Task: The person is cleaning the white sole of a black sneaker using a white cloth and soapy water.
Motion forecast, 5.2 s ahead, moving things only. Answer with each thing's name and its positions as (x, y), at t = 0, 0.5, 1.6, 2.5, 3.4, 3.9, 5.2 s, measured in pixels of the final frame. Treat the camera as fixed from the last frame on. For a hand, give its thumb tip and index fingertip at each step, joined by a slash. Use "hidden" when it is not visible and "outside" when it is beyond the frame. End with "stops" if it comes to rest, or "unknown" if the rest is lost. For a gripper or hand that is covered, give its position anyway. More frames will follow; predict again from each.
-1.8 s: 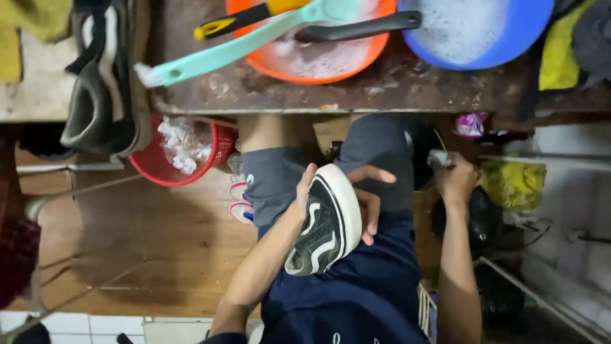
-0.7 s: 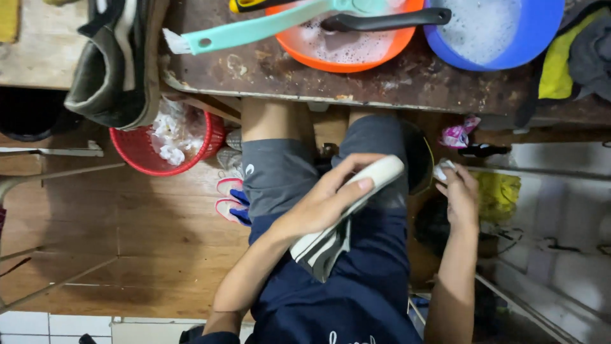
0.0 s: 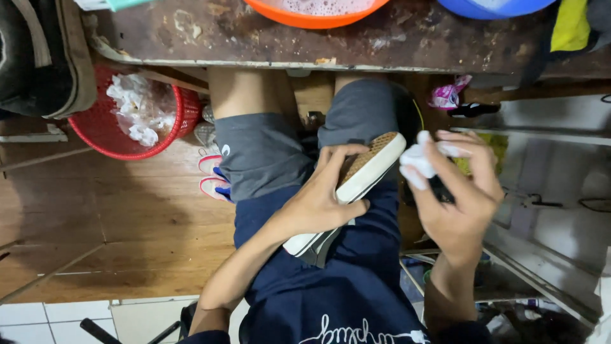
black sneaker with white sole: (349, 191) (349, 193) (367, 194) (357, 198) (362, 199) (362, 194) (362, 194)
small white cloth: (422, 159) (396, 161) (420, 156) (413, 184) (447, 152) (404, 170) (392, 199)
left hand: (361, 207)/(367, 151) (358, 210)/(368, 155) (367, 226)/(371, 166) (357, 230)/(366, 169) (368, 225)/(371, 167) (370, 225)/(363, 169) (361, 228)/(365, 168)
right hand: (405, 163)/(424, 140) (382, 166)/(406, 161) (411, 164)/(426, 143) (398, 194)/(427, 191) (440, 157)/(465, 144) (402, 182)/(403, 156) (380, 208)/(396, 201)

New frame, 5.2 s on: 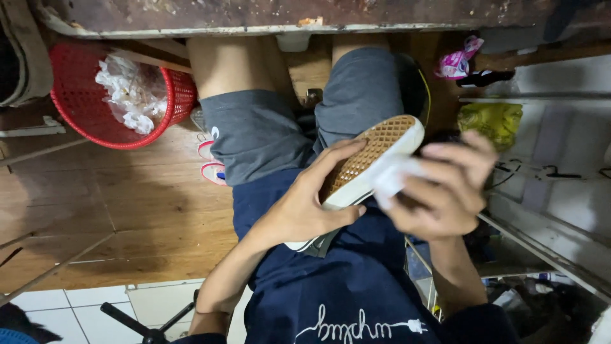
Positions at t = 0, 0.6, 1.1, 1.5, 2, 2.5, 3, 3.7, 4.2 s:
black sneaker with white sole: (361, 174) (359, 177) (357, 175) (364, 183) (373, 195) (373, 197) (375, 195) (342, 185) (349, 192)
small white cloth: (393, 179) (403, 168) (410, 160) (383, 205) (395, 219) (403, 219) (417, 204) (409, 201) (399, 192)
left hand: (361, 211)/(363, 145) (354, 213)/(360, 148) (358, 213)/(360, 146) (356, 226)/(370, 163) (358, 235)/(377, 178) (353, 236)/(379, 179) (360, 236)/(376, 176) (344, 216)/(345, 148) (343, 212)/(360, 152)
right hand: (380, 189)/(398, 180) (390, 181)/(413, 166) (394, 169)/(421, 161) (373, 217)/(391, 215) (380, 240)/(399, 229) (388, 248)/(410, 227) (390, 221)/(415, 205) (386, 221)/(422, 207) (380, 217)/(406, 200)

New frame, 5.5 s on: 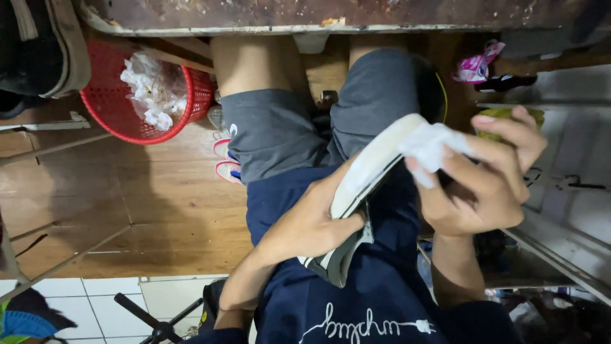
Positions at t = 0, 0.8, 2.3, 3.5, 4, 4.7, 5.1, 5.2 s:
black sneaker with white sole: (363, 189) (369, 192) (390, 197) (388, 198) (392, 198) (384, 193) (378, 190) (378, 189)
small white cloth: (430, 146) (396, 186) (440, 196) (418, 203) (454, 206) (407, 202) (454, 161) (440, 174)
left hand: (354, 216)/(374, 149) (353, 219)/(384, 145) (370, 223)/(406, 159) (371, 222)/(409, 162) (366, 223)/(412, 163) (367, 218)/(403, 155) (361, 217)/(394, 153) (361, 216)/(393, 152)
right hand: (411, 162)/(435, 154) (414, 198)/(403, 200) (426, 214)/(449, 208) (407, 222)/(422, 212) (440, 221)/(458, 219) (404, 224)/(401, 212) (428, 177)/(442, 179) (426, 178)/(442, 177)

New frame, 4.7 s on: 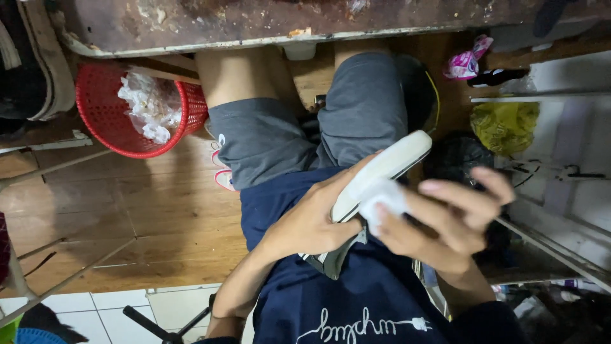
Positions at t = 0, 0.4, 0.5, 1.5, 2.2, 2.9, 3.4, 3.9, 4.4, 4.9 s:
black sneaker with white sole: (363, 193) (358, 190) (358, 190) (360, 192) (367, 195) (361, 190) (354, 189) (358, 199) (371, 202) (377, 209)
small white cloth: (381, 202) (424, 158) (412, 172) (396, 184) (360, 213) (361, 208) (356, 215) (417, 204) (362, 231) (368, 247)
left hand: (349, 219)/(378, 155) (344, 219)/(371, 153) (344, 218)/(371, 153) (344, 219)/(370, 155) (370, 226)/(376, 162) (341, 227)/(373, 186) (336, 223)/(365, 187) (337, 227)/(369, 163) (349, 232)/(366, 171) (354, 243)/(369, 183)
right hand: (379, 223)/(376, 212) (401, 175)/(414, 177) (399, 176)/(414, 175) (396, 200)/(390, 198) (361, 230)/(353, 226) (358, 229)/(357, 224) (353, 237)/(357, 231) (399, 222)/(427, 222) (357, 250)/(356, 248) (366, 279)/(367, 269)

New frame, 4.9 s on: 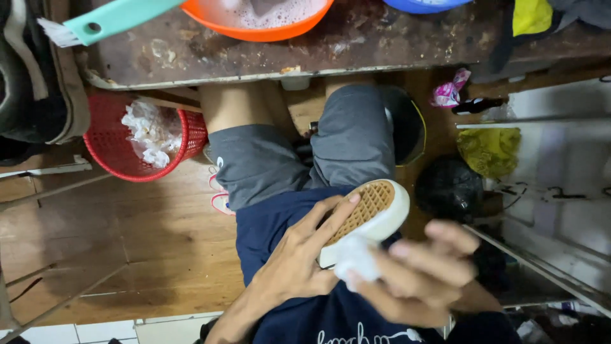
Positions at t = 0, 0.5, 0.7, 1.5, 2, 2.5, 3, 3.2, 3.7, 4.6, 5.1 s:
black sneaker with white sole: (363, 224) (363, 196) (361, 188) (358, 188) (356, 186) (353, 184) (355, 188) (351, 182) (352, 185) (349, 193) (340, 201)
small white cloth: (354, 258) (381, 225) (401, 196) (398, 197) (408, 198) (350, 219) (342, 221) (368, 212) (377, 197) (352, 234) (409, 187)
left hand: (343, 257)/(354, 199) (338, 228)/(354, 168) (342, 222)/(351, 163) (337, 227)/(346, 166) (335, 228)/(343, 164) (336, 228)/(338, 165) (330, 233)/(345, 170) (334, 227)/(330, 158) (334, 233)/(333, 163) (325, 232)/(340, 169) (321, 224)/(343, 171)
right hand: (352, 289)/(353, 279) (361, 251)/(379, 240) (387, 207)/(405, 203) (375, 213)/(401, 202) (396, 205)/(404, 204) (338, 223)/(345, 228) (338, 230)/(340, 234) (348, 228)/(370, 220) (364, 208)/(376, 206) (348, 249)/(352, 249) (397, 196)/(413, 202)

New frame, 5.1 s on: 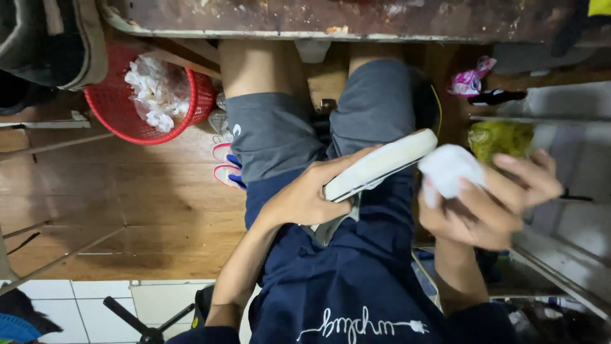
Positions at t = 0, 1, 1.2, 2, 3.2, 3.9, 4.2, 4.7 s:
black sneaker with white sole: (368, 180) (373, 178) (387, 175) (401, 145) (395, 170) (394, 163) (400, 162) (401, 154)
small white cloth: (450, 171) (434, 163) (411, 181) (421, 163) (439, 188) (390, 189) (372, 189) (410, 171)
left hand: (345, 202)/(376, 149) (351, 201)/(388, 159) (357, 200)/(394, 143) (371, 191)/(385, 117) (381, 199)/(386, 145) (372, 187)/(384, 137) (373, 181)/(389, 135) (371, 189)/(388, 132)
right hand: (435, 179)/(453, 186) (428, 170)/(429, 170) (401, 203)/(402, 190) (407, 171)/(429, 166) (414, 208)/(434, 205) (377, 211)/(385, 204) (377, 201)/(369, 200) (393, 184)/(406, 184)

